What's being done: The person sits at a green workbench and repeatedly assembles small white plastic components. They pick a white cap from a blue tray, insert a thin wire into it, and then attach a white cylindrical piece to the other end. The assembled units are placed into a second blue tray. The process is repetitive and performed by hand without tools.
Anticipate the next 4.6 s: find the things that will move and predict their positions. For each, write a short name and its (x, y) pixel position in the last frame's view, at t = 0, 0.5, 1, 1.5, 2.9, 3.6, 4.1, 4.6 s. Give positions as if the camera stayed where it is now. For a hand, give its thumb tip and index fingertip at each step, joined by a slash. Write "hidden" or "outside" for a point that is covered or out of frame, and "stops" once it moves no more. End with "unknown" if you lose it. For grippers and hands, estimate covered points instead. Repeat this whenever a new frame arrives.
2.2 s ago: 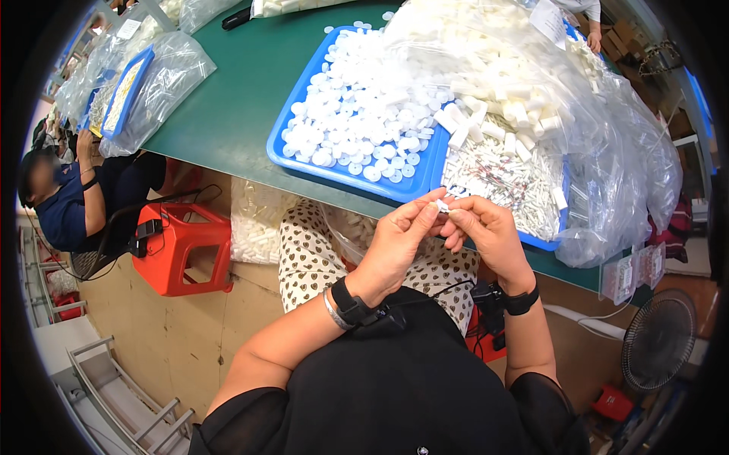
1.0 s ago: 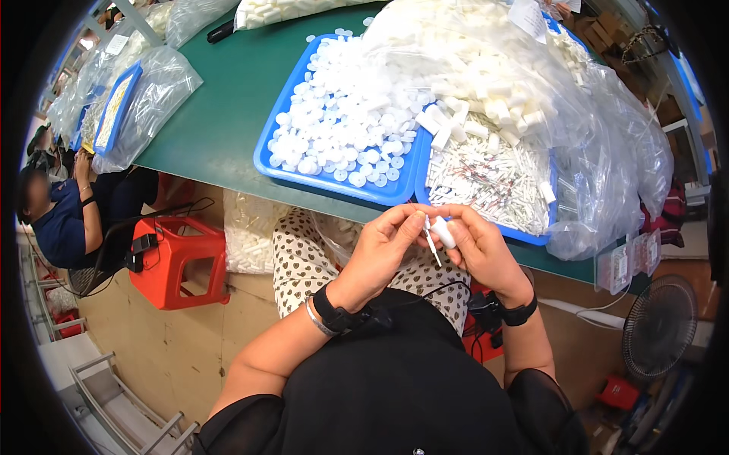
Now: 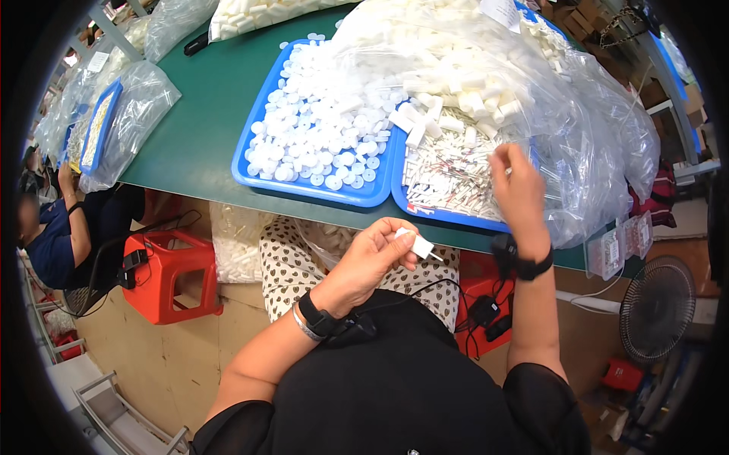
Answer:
thin white-sleeved wire with cap: (424, 249) (404, 232) (397, 231) hidden hidden hidden hidden hidden
white plastic cylinder: (418, 245) (398, 230) (396, 231) (402, 244) (393, 241) (375, 252) hidden hidden
small translucent end cap: hidden (452, 205) (417, 230) hidden hidden hidden hidden hidden
left hand: (410, 235)/(415, 230) (391, 217)/(404, 226) (404, 235)/(405, 218) (395, 229)/(414, 210) (369, 225)/(399, 215) (367, 235)/(388, 242) (334, 229)/(344, 238) (377, 176)/(379, 161)
right hand: (493, 160)/(499, 157) (457, 218)/(457, 199) (417, 243)/(416, 228) (395, 251)/(397, 233) (386, 246)/(387, 234) (369, 260)/(369, 244) (458, 201)/(452, 190) (457, 186)/(457, 177)

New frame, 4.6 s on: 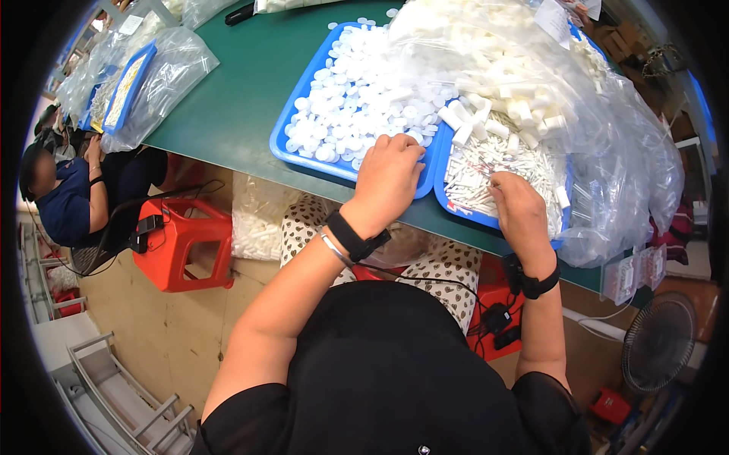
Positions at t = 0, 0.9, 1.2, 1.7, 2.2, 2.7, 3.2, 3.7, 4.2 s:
round white plastic cap: hidden hidden (427, 207) (430, 210) (441, 217) (429, 213) (418, 199) (421, 197) (430, 207)
thin white-sleeved wire: hidden (484, 199) (456, 224) (454, 226) (445, 223) (441, 229) (435, 211) (443, 209) (445, 224)
left hand: (418, 169)/(422, 155) (435, 165)/(433, 153) (406, 185)/(434, 206) (418, 195)/(433, 211) (431, 213)/(443, 221) (418, 204)/(429, 213) (406, 191)/(422, 187) (410, 191)/(422, 184) (425, 204)/(436, 197)
right hand: (496, 190)/(498, 182) (486, 206)/(490, 203) (461, 234)/(467, 231) (462, 235)/(467, 233) (449, 229)/(453, 233) (454, 209)/(457, 207) (469, 206)/(471, 200) (465, 221)/(470, 218) (479, 182)/(473, 185)

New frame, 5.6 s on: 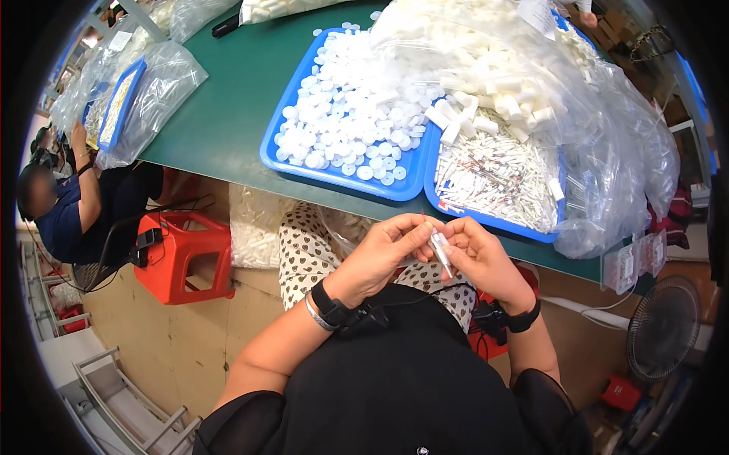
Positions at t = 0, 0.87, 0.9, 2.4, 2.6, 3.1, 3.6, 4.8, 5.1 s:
round white plastic cap: (433, 230) (425, 235) (424, 235) (417, 242) (415, 236) hidden hidden hidden hidden
white plastic cylinder: (441, 247) (438, 250) (437, 250) (426, 242) (429, 237) (416, 234) (421, 228) (378, 243) hidden
left hand: (426, 224)/(441, 227) (435, 238)/(441, 230) (434, 238)/(440, 231) (438, 244)/(450, 216) (413, 219)/(442, 206) (403, 209)/(430, 201) (398, 204)/(435, 205) (362, 222)/(381, 229) (419, 228)/(429, 243)
right hand: (445, 246)/(440, 238) (501, 204)/(502, 199) (519, 185)/(521, 181) (430, 254)/(430, 237) (426, 244)/(433, 225) (411, 239)/(416, 226) (415, 231)/(417, 221) (403, 251)/(408, 234) (489, 177)/(491, 170)

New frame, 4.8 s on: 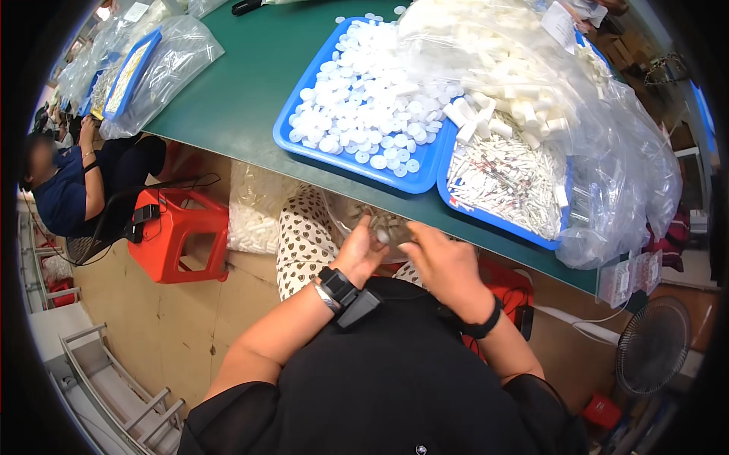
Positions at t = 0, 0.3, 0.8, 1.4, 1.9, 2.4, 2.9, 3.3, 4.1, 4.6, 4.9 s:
round white plastic cap: hidden hidden hidden (420, 145) (442, 204) (440, 201) (443, 204) (453, 214) (437, 206) (420, 187) (420, 187)
thin white-sleeved wire: hidden hidden (500, 175) (514, 166) (520, 163) (465, 215) (467, 218) (458, 217) (451, 225) (447, 200) (447, 201)
left hand: (368, 213)/(385, 222) (429, 223)/(437, 239) (409, 149)/(412, 137) (420, 151)/(424, 140) (429, 193)/(445, 202) (423, 186)/(444, 201) (434, 197)/(443, 200) (441, 209)/(455, 215) (429, 197)/(440, 209) (411, 180)/(425, 188) (411, 180)/(425, 187)
right hand: (410, 244)/(416, 228) (500, 179)/(503, 173) (504, 182)/(507, 179) (516, 176)/(520, 166) (519, 170)/(526, 165) (471, 224)/(478, 221) (475, 225)/(482, 225) (460, 226)/(462, 228) (467, 191)/(467, 189) (475, 218)/(478, 213) (477, 217)/(479, 213)

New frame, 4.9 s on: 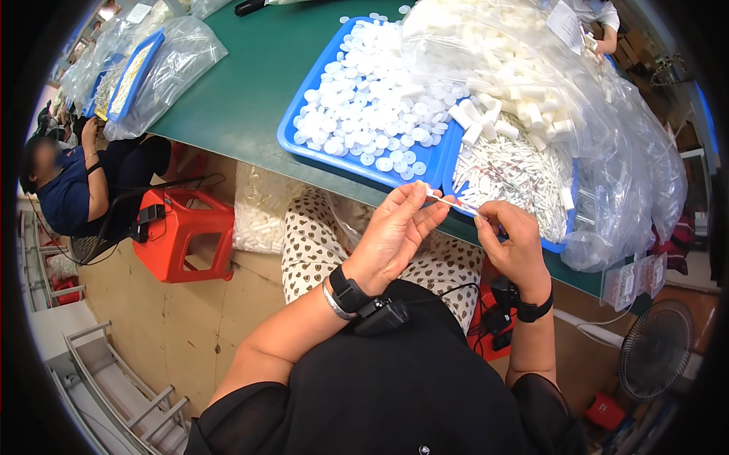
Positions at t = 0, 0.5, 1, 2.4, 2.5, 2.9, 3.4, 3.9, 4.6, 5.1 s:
round white plastic cap: (425, 190) (449, 206) (445, 211) (433, 198) (435, 198) (446, 212) (439, 234) (440, 221) (427, 202) hidden
thin white-sleeved wire: (452, 204) (459, 216) (450, 216) (447, 214) (451, 212) (457, 234) (443, 254) (448, 241) (445, 228) (441, 212)
white plastic cylinder: hidden hidden hidden (470, 136) (477, 145) (464, 215) (452, 233) (448, 234) (440, 219) (435, 209)
left hand: (416, 183)/(430, 190) (442, 204)/(451, 202) (439, 210)/(448, 212) (424, 193)/(436, 192) (428, 191)/(440, 189) (438, 211)/(448, 205) (438, 230)/(440, 229) (433, 215)/(442, 219) (434, 211)/(441, 195) (421, 189)/(441, 196)
right hand: (481, 219)/(484, 216) (470, 209)/(460, 228) (453, 223)/(456, 221) (483, 150)/(477, 132) (481, 159)/(483, 142) (465, 223)/(456, 215) (454, 238)/(445, 226) (459, 241)/(457, 216) (517, 205)/(515, 205) (570, 180)/(562, 167)

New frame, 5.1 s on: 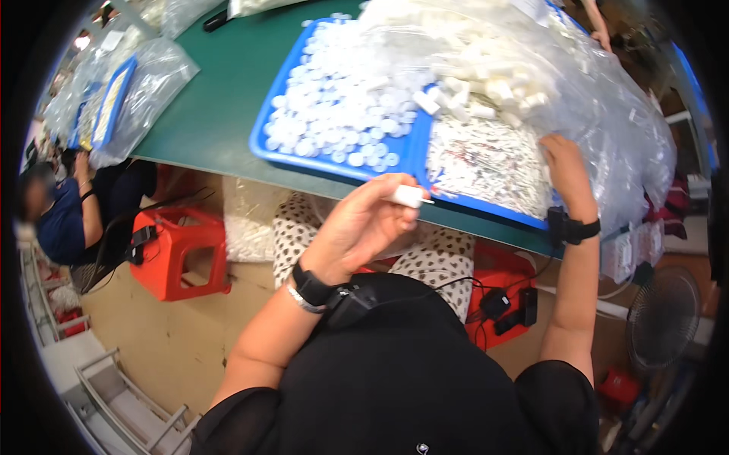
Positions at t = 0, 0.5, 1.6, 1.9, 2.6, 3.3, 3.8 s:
white plastic cylinder: (408, 197) (411, 203) (405, 191) (408, 199) (426, 214) (415, 208) (415, 205)
small translucent end cap: hidden hidden (453, 198) (435, 200) hidden hidden hidden
left hand: (391, 178)/(413, 183) (395, 178)/(419, 188) (401, 182)/(407, 179) (414, 194)/(416, 188) (412, 197)/(436, 180) (392, 184)/(425, 179) (390, 183)/(427, 178)
right hand: (552, 153)/(542, 141) (550, 148)/(547, 129) (453, 211)/(456, 190) (438, 215)/(442, 193) (421, 220)/(420, 207) (407, 214)/(413, 199) (408, 209)/(412, 199)

